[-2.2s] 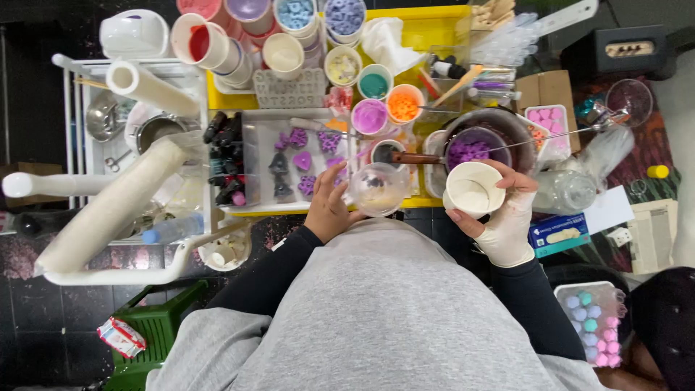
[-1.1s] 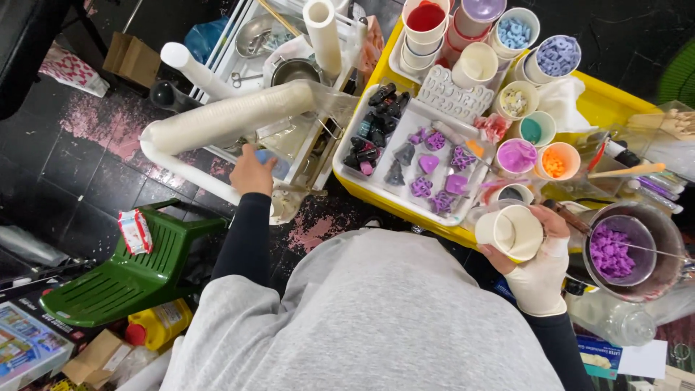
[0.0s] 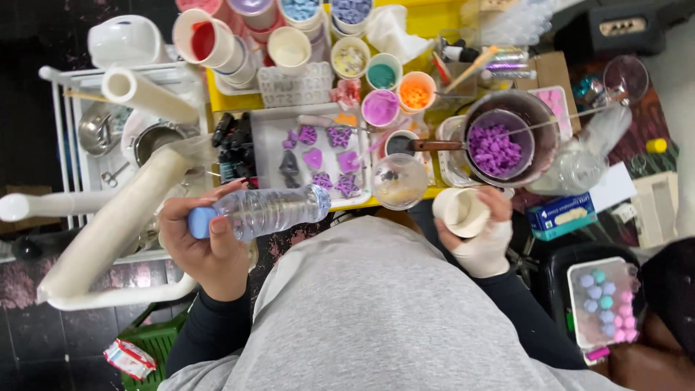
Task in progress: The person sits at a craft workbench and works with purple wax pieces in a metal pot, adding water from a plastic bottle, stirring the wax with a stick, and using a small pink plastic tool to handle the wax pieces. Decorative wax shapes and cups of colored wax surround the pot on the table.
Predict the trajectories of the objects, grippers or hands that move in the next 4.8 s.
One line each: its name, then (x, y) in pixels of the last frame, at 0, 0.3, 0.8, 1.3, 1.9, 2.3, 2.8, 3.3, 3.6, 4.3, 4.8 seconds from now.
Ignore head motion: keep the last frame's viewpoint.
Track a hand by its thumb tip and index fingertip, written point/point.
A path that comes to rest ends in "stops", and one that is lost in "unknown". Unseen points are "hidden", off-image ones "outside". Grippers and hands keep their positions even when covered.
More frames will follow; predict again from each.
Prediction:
white paper cup: (460, 212) (423, 200) (400, 175) stops
clear plastic water bottle: (266, 211) (266, 212) (288, 217) (322, 219) (328, 215) (336, 214) (328, 220) (331, 217) (335, 214) (322, 207) (306, 202)
blue bottle cap: (201, 223) (210, 221) (251, 220) (303, 226) (340, 213) (343, 213) (348, 212) (353, 212) (354, 209) (380, 201) (381, 195)
left hand: (220, 223)/(206, 205) (233, 220)/(213, 204) (275, 209)/(256, 201) (343, 224)/(313, 200) (353, 225)/(323, 173) (345, 232)/(336, 183) (340, 241)/(343, 193) (344, 238)/(349, 193) (339, 240)/(343, 193) (313, 232)/(315, 183) (293, 223)/(301, 177)
right hand: (439, 220)/(480, 194) (407, 208)/(427, 182) (397, 203)/(425, 163) (335, 246)/(324, 182) (335, 246)/(326, 184) (356, 195)/(348, 170) (357, 224)/(343, 208) (379, 224)/(363, 221) (387, 212)/(373, 213) (382, 206)/(382, 189) (380, 204)/(383, 181)

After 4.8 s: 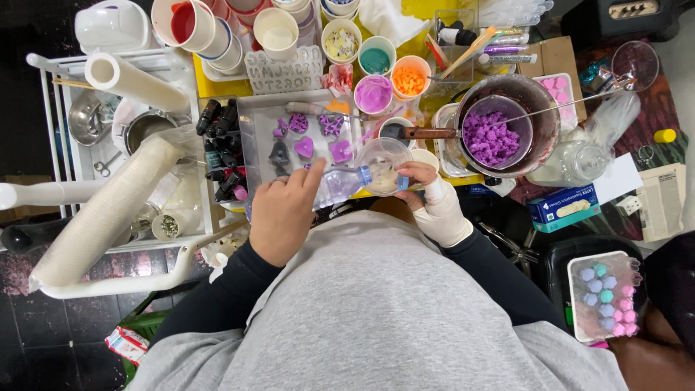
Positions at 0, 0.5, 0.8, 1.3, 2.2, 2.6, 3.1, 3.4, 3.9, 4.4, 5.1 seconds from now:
clear plastic water bottle: (326, 187) (315, 177) (314, 170) (319, 149) (330, 138) (334, 132) (329, 150) (336, 164) (346, 180) (350, 172) (355, 181)
blue bottle cap: (403, 182) (401, 180) (402, 179) (403, 177) (406, 175) (409, 176) (412, 173) (406, 169) (402, 177) (412, 169) (404, 175)
left hand: (309, 208)/(321, 162) (310, 175)/(320, 159) (318, 168)/(328, 153) (328, 156)/(342, 143) (347, 146)/(356, 137) (360, 145)/(368, 141) (332, 156)/(353, 138) (324, 169)/(350, 142) (338, 202)/(354, 155) (342, 178)/(363, 150) (354, 211)/(360, 154)
right hand: (396, 195)/(402, 172) (395, 194)/(402, 168) (395, 193)/(401, 168) (397, 190)/(402, 166) (399, 190)/(406, 165) (403, 191)/(412, 165) (403, 188)/(414, 164) (400, 187)/(410, 164) (401, 186)/(398, 168) (407, 179)/(416, 160) (400, 186)/(404, 160)

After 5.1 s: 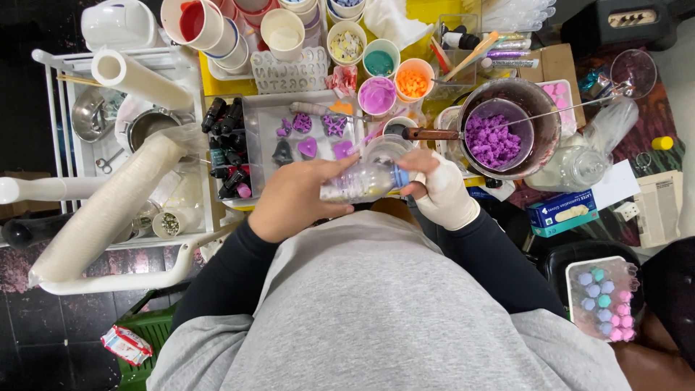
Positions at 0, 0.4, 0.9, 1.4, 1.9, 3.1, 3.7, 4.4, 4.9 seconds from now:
white paper cup: (424, 161) (424, 161) (424, 161) (424, 161) (424, 161) (424, 161) (432, 164) (387, 160) (372, 168)
clear plastic water bottle: (353, 181) (346, 175) (334, 199) (162, 243) (140, 245) hidden (168, 191) stops
blue bottle cap: (401, 176) (407, 165) (382, 192) (108, 247) (126, 249) hidden (144, 196) stops
clear plastic cup: (388, 159) (388, 159) (388, 159) (388, 159) (388, 159) (388, 159) (388, 159) (379, 161) (372, 175)
left hand: (351, 212)/(358, 155) (346, 183)/(367, 154) (370, 217)/(369, 160) (176, 242)/(88, 229) (155, 232)/(129, 237) (159, 211)/(144, 206) (397, 205)/(367, 145) (388, 188)/(358, 129) (388, 193)/(353, 139)
right hand: (397, 188)/(402, 161) (407, 162)/(410, 155) (374, 209)/(381, 179) (399, 174)/(396, 170) (377, 175)/(377, 172) (431, 171)/(434, 176) (421, 190)/(424, 181) (399, 190)/(391, 182) (410, 193)/(409, 170)

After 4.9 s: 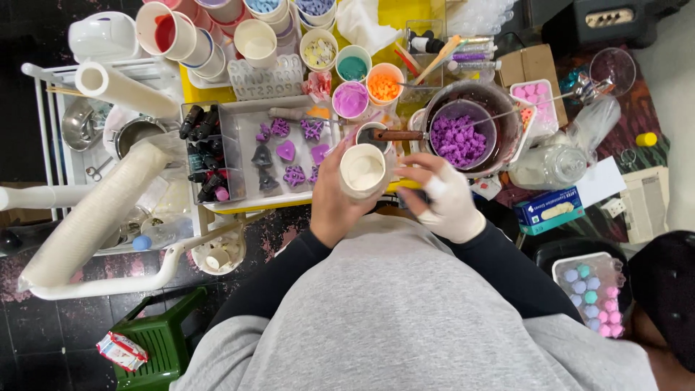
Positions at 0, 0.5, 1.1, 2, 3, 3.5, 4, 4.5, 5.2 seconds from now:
white paper cup: (363, 169) (319, 145) outside stops
clear plastic cup: (363, 176) (318, 154) outside outside outside stops
thin metal stirring stick: (521, 106) (521, 106) (521, 106) (521, 106) (495, 98) (495, 94) (488, 117) (463, 116) (453, 129)
left hand: (379, 193)/(343, 142) (341, 180)/(295, 101) (394, 17)/outside (394, 15)/outside (407, 120)/(401, 92) (399, 120)/(394, 113) (399, 124)/(392, 118) (396, 122)/(391, 119) (392, 127)/(385, 124)
right hand: (399, 193)/(396, 171) (468, 170)/(467, 165) (502, 153)/(505, 144) (490, 140)/(492, 133) (497, 97)/(487, 104) (491, 99)/(493, 97) (489, 127)/(486, 130) (468, 124)/(462, 120) (455, 130)/(451, 132)

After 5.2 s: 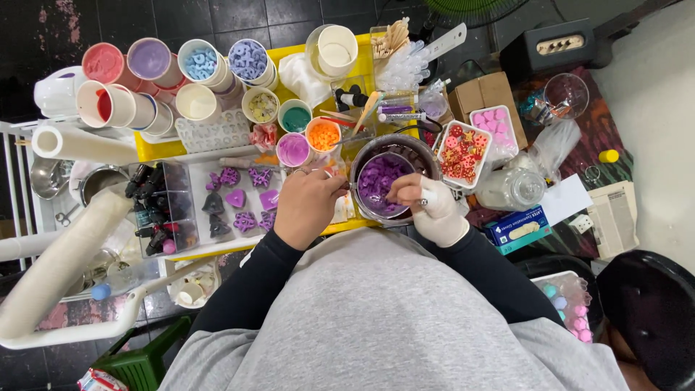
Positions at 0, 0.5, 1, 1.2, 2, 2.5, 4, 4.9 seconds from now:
thin metal stirring stick: (400, 199) (414, 195) (408, 182) (425, 188) (419, 193) (405, 185) (404, 192) (417, 179)
right hand: (406, 195)/(401, 198) (421, 192)/(421, 196) (417, 185)/(411, 184) (434, 182)/(434, 191) (427, 187)/(428, 196) (410, 185)/(405, 186) (408, 192)/(404, 193) (423, 175)/(419, 176)

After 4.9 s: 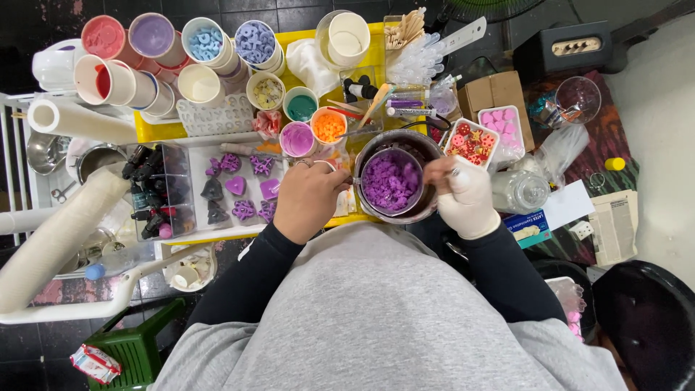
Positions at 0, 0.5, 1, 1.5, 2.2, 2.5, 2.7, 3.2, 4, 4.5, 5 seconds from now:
thin metal stirring stick: (424, 180) (400, 198) (407, 202) (422, 192) (424, 182) (401, 197) (409, 180) (414, 198) (405, 198) (425, 184) (400, 189)
right hand: (431, 176)/(426, 177) (410, 202)/(397, 200) (409, 203)/(406, 210) (428, 188)/(424, 193) (433, 181)/(427, 185) (401, 200)/(398, 206) (417, 186)/(406, 186) (413, 196)/(409, 203) (406, 195)/(397, 200) (428, 180)/(425, 184) (408, 195)/(395, 191)

